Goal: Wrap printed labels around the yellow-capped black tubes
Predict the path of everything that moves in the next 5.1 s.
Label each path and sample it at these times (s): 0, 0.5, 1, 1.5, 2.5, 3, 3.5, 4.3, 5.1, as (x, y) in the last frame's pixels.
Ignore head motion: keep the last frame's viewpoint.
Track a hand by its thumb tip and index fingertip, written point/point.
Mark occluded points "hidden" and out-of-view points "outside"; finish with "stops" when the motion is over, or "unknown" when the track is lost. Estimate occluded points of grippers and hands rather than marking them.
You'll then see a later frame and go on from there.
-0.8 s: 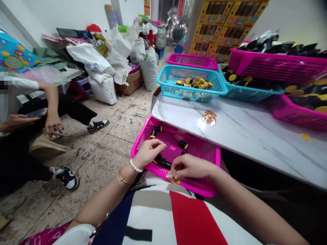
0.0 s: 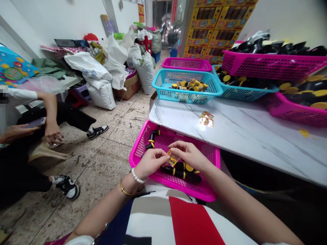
yellow printed label: (172, 159) (172, 150) (170, 148) (166, 148) (159, 144) (160, 145) (162, 147) stops
left hand: (171, 157)/(168, 162) (172, 154)/(169, 156) (162, 146)/(162, 150) (164, 148)/(165, 149) (158, 143)/(156, 146) (160, 143)/(157, 147) (161, 145)/(159, 147) (160, 145)/(158, 147) (171, 152)/(169, 147)
right hand: (172, 149)/(170, 148) (173, 146)/(174, 145) (171, 147)/(175, 153) (167, 150)/(170, 155) (162, 169)/(162, 165) (171, 148)/(170, 144) (169, 152)/(170, 147) (171, 155)/(170, 149) (171, 153)/(167, 143)

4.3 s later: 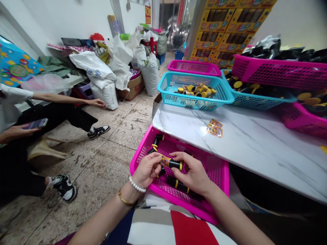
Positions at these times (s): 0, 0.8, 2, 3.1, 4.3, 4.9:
yellow printed label: (166, 161) (167, 160) (169, 159) (194, 118) hidden hidden
yellow-capped black tube: (175, 164) (169, 160) (170, 160) (195, 119) hidden hidden
left hand: (163, 156)/(161, 157) (175, 165)/(173, 158) (168, 156)/(167, 157) (179, 174)/(180, 169) (181, 102)/(178, 106) (186, 109)/(180, 114)
right hand: (175, 167)/(174, 161) (175, 166)/(171, 154) (173, 164)/(173, 157) (197, 120)/(196, 112) (189, 110)/(189, 109) (187, 112)/(185, 114)

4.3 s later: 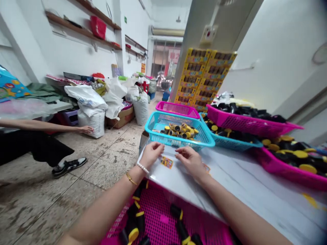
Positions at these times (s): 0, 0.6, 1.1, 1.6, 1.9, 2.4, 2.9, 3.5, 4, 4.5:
yellow printed label: hidden (170, 162) (172, 161) (158, 195) (143, 202) (136, 199) (145, 199) (148, 201) (147, 205) (148, 202)
yellow-capped black tube: hidden hidden hidden hidden hidden hidden (163, 198) (158, 200) (152, 205) (150, 202)
left hand: (167, 145)/(164, 148) (172, 154)/(167, 157) (171, 161)/(165, 169) (154, 196)/(156, 198) (140, 206)/(140, 205) (133, 201)/(128, 208) (143, 198)/(139, 199) (144, 199)/(142, 198) (154, 211)/(152, 199) (155, 206)/(156, 196)
right hand: (175, 153)/(175, 151) (173, 156)/(171, 157) (175, 156)/(176, 167) (163, 193)/(161, 203) (148, 208)/(147, 214) (146, 238)/(141, 230) (165, 201)/(160, 189) (159, 205)/(157, 195) (157, 213)/(155, 191) (155, 208)/(156, 199)

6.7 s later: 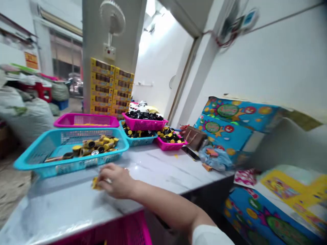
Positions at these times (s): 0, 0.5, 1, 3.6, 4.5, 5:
yellow printed label: (96, 183) (245, 142) (150, 209) hidden outside outside
right hand: (94, 184)/(97, 183) (239, 137)/(237, 136) (154, 211)/(151, 189) outside outside outside

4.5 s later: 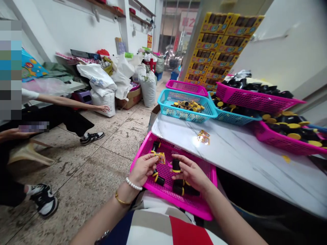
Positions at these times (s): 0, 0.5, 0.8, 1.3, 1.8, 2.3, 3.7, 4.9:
yellow-capped black tube: (176, 165) (170, 164) (169, 164) (169, 160) (161, 163) (163, 160) (164, 164) hidden
left hand: (160, 156)/(161, 156) (161, 158)/(161, 159) (160, 158)/(160, 160) (160, 158)/(158, 154) (165, 166)/(163, 161) (162, 161)/(162, 156) (164, 158)/(164, 167) (178, 203)/(183, 206)
right hand: (178, 162)/(172, 155) (173, 167)/(168, 153) (170, 166)/(164, 154) (168, 163)/(168, 159) (167, 167)/(165, 159) (166, 165)/(165, 157) (169, 167)/(167, 164) (185, 147)/(184, 147)

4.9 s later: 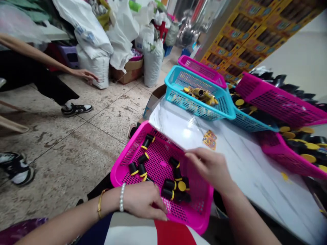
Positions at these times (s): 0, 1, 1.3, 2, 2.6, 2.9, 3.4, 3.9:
yellow printed label: hidden (211, 135) (186, 150) (167, 155) (158, 155) (156, 155) (157, 157) (158, 155)
yellow-capped black tube: hidden (165, 174) (165, 174) (165, 174) (165, 174) (162, 175) (175, 160) (172, 158)
left hand: (167, 221)/(172, 224) (165, 182)/(166, 183) (174, 159)/(172, 157) (162, 153)/(162, 159) (158, 153)/(155, 156) (156, 152)/(155, 154) (158, 153)/(157, 155) (159, 154)/(158, 154)
right hand: (189, 151)/(186, 150) (210, 139)/(209, 140) (192, 152)/(189, 151) (170, 152)/(170, 161) (161, 164)/(160, 164) (164, 178)/(162, 174) (177, 162)/(175, 153) (172, 160)/(174, 156)

